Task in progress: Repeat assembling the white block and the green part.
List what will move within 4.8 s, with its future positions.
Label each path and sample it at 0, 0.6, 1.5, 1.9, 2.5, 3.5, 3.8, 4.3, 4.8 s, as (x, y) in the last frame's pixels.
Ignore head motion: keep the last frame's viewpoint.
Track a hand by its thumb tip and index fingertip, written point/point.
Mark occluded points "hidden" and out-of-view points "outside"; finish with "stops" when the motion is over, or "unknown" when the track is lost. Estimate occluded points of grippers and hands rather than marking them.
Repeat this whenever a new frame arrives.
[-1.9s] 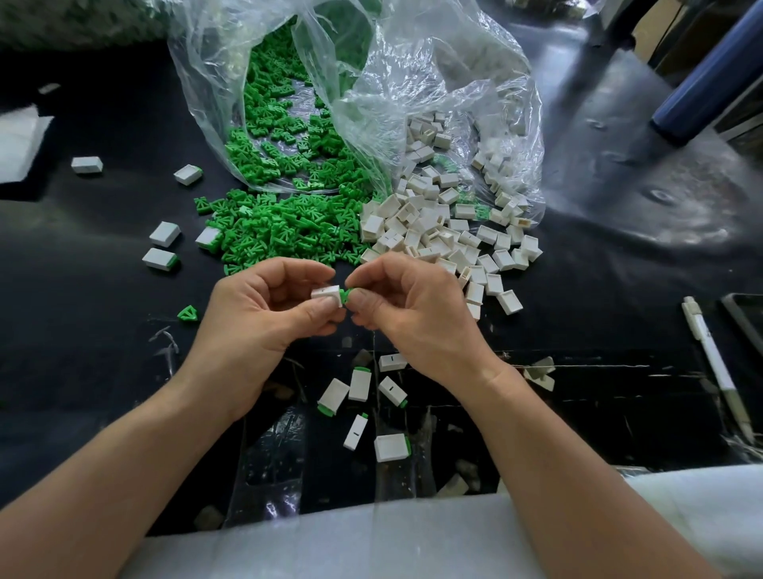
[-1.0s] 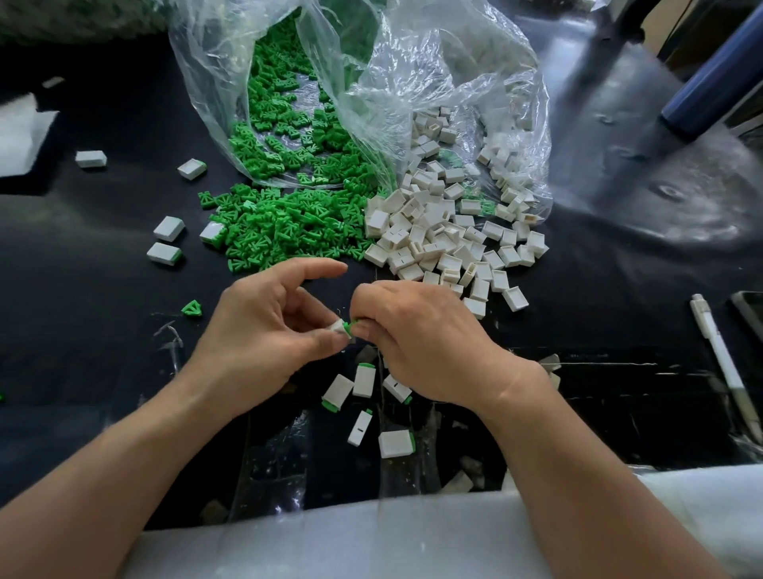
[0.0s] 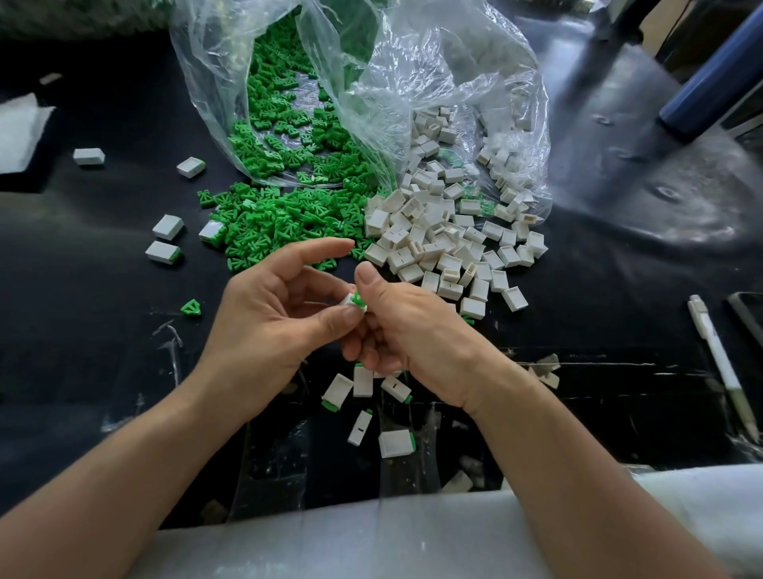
green plastic clip: (358, 300) (353, 289) hidden hidden hidden hidden (349, 286) (351, 299) hidden
left hand: (362, 315)/(360, 243) (363, 301)/(354, 238) (348, 309)/(356, 249) (348, 315)/(353, 257) (344, 315)/(349, 255) (341, 311)/(346, 251) (340, 297)/(341, 245) (357, 323)/(346, 253) (362, 320)/(347, 245)
right hand: (350, 260)/(340, 336) (347, 262)/(339, 330) (338, 276)/(311, 297) (335, 279)/(317, 297) (332, 283)/(315, 299) (335, 272)/(320, 320) (374, 237)/(358, 317) (351, 289)/(345, 292) (345, 296)/(352, 302)

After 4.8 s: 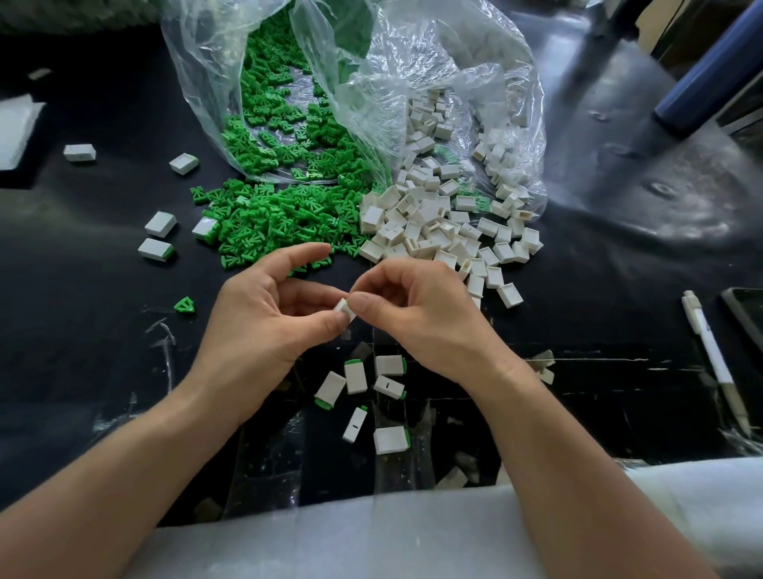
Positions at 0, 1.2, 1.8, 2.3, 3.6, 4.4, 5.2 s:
white plastic block: (345, 310) (351, 310) (353, 314) (420, 381) stops
green plastic clip: hidden (355, 298) (360, 304) (416, 363) stops
white plastic block: hidden hidden hidden (397, 256) (311, 274) (309, 270) (335, 283)
left hand: (356, 317)/(342, 242) (358, 313)/(349, 252) (360, 318)/(356, 266) (368, 321)/(376, 307) (310, 275)/(315, 264) (317, 261)/(317, 245) (343, 291)/(342, 282)
right hand: (340, 293)/(347, 299) (351, 284)/(364, 304) (367, 263)/(365, 277) (400, 259)/(393, 237) (351, 276)/(350, 263) (334, 294)/(329, 264) (362, 258)/(366, 254)

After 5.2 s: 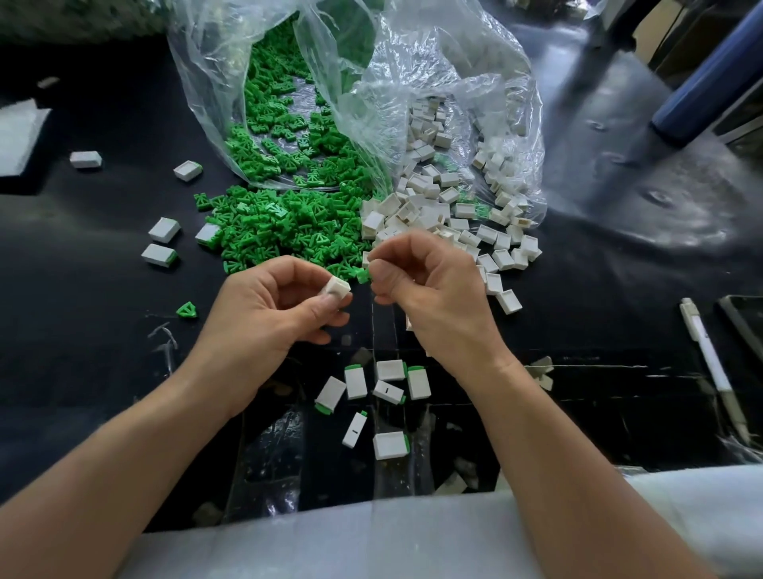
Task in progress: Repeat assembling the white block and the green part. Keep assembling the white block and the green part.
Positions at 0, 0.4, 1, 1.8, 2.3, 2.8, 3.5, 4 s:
white plastic block: (336, 289) (337, 294) (330, 295) (334, 325) (338, 297) (339, 299) (346, 304) (342, 320)
green plastic clip: (362, 275) (352, 287) (346, 292) (352, 292) (357, 291) (355, 295) (346, 293) hidden
left hand: (343, 297)/(342, 288) (345, 298)/(346, 289) (344, 300)/(340, 276) (352, 338)/(349, 269) (345, 304)/(337, 248) (347, 309)/(342, 249) (337, 292)/(336, 241) (345, 308)/(355, 257)
right hand: (363, 264)/(366, 261) (354, 275)/(356, 271) (347, 288)/(348, 282) (343, 314)/(356, 328) (368, 252)/(355, 318) (353, 257)/(291, 319) (338, 268)/(326, 317) (330, 280)/(324, 336)

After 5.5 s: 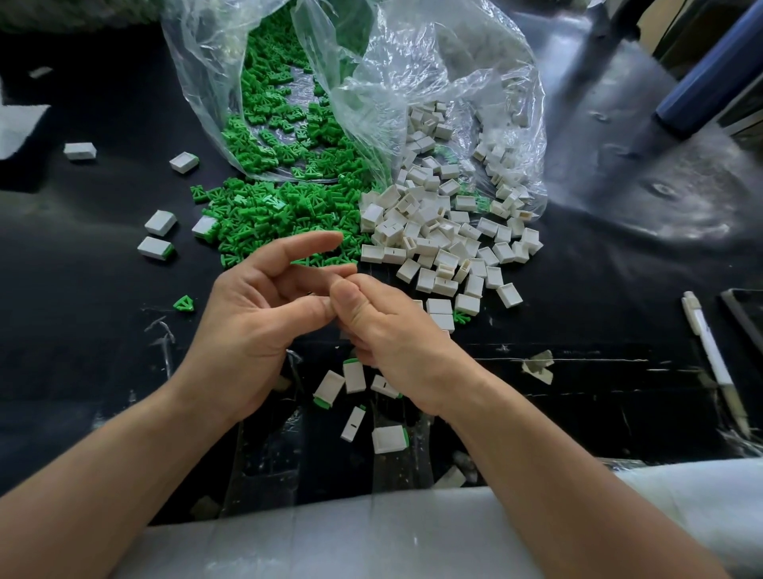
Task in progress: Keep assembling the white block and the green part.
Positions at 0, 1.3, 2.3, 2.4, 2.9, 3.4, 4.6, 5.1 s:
white plastic block: (395, 255) (395, 254) (361, 266) (325, 287) (309, 286) (321, 292) (329, 311) (328, 335)
green plastic clip: hidden hidden hidden hidden hidden (378, 271) (344, 308) (340, 335)
left hand: (335, 305)/(343, 241) (372, 328)/(380, 295) (338, 288)/(338, 258) (343, 291)/(342, 261) (326, 294)/(325, 268) (328, 300)/(334, 272) (347, 322)/(343, 271) (339, 342)/(355, 269)
right hand: (324, 275)/(304, 294) (393, 249)/(391, 229) (360, 267)/(366, 259) (338, 292)/(338, 278) (351, 277)/(341, 251) (364, 275)/(362, 264) (343, 307)/(363, 319) (348, 324)/(354, 329)

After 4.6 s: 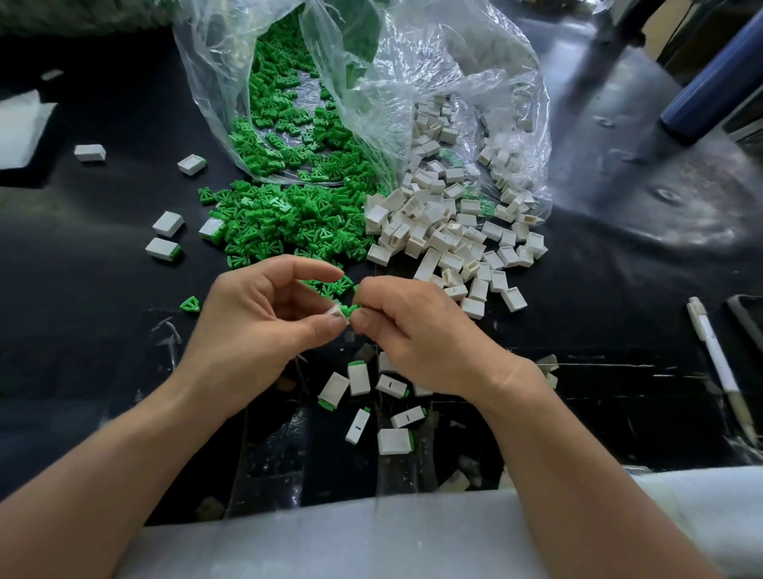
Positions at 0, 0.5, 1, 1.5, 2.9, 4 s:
white plastic block: (335, 313) (334, 337) (331, 319) (331, 336) (344, 306) (347, 303)
green plastic clip: (349, 310) (345, 337) (342, 319) (339, 335) (354, 304) (350, 294)
left hand: (352, 324)/(349, 274) (344, 344)/(362, 271) (349, 329)/(351, 251) (343, 349)/(360, 266) (355, 316)/(353, 243) (347, 299)/(354, 232)
right hand: (348, 309)/(369, 321) (353, 326)/(359, 331) (339, 313)/(361, 332) (336, 332)/(354, 344) (344, 264)/(338, 333) (349, 263)/(310, 329)

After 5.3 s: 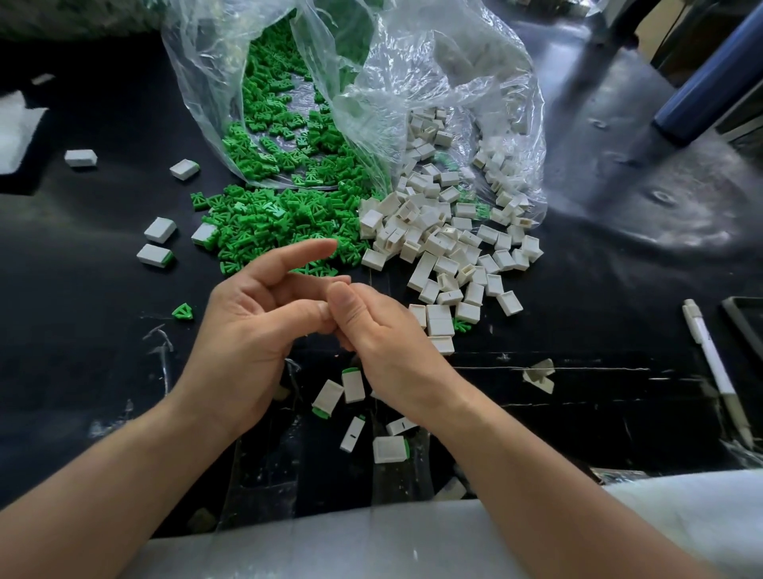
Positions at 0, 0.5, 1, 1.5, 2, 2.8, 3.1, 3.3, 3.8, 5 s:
white plastic block: hidden hidden hidden (338, 304) (386, 418) stops
green plastic clip: hidden hidden hidden (344, 287) (364, 328) (399, 401) stops
white plastic block: (373, 259) (373, 259) (373, 259) (373, 259) (372, 260) (321, 294) (321, 294) (319, 295) (306, 303) (326, 309)
green plastic clip: hidden hidden hidden hidden hidden hidden (358, 292) (358, 290) (352, 278) (344, 310)
left hand: (333, 311)/(342, 247) (331, 313)/(340, 248) (329, 309)/(338, 241) (333, 296)/(332, 241) (375, 340)/(379, 296) (335, 299)/(329, 257) (325, 301)/(330, 270) (325, 301)/(328, 266) (339, 310)/(331, 268) (338, 312)/(338, 270)
right hand: (323, 275)/(301, 304) (321, 275)/(302, 312) (326, 274)/(301, 321) (372, 241)/(361, 298) (387, 263)/(376, 249) (334, 296)/(329, 270) (355, 286)/(349, 264) (356, 287)/(362, 279) (349, 281)/(353, 273) (342, 302)/(352, 324)

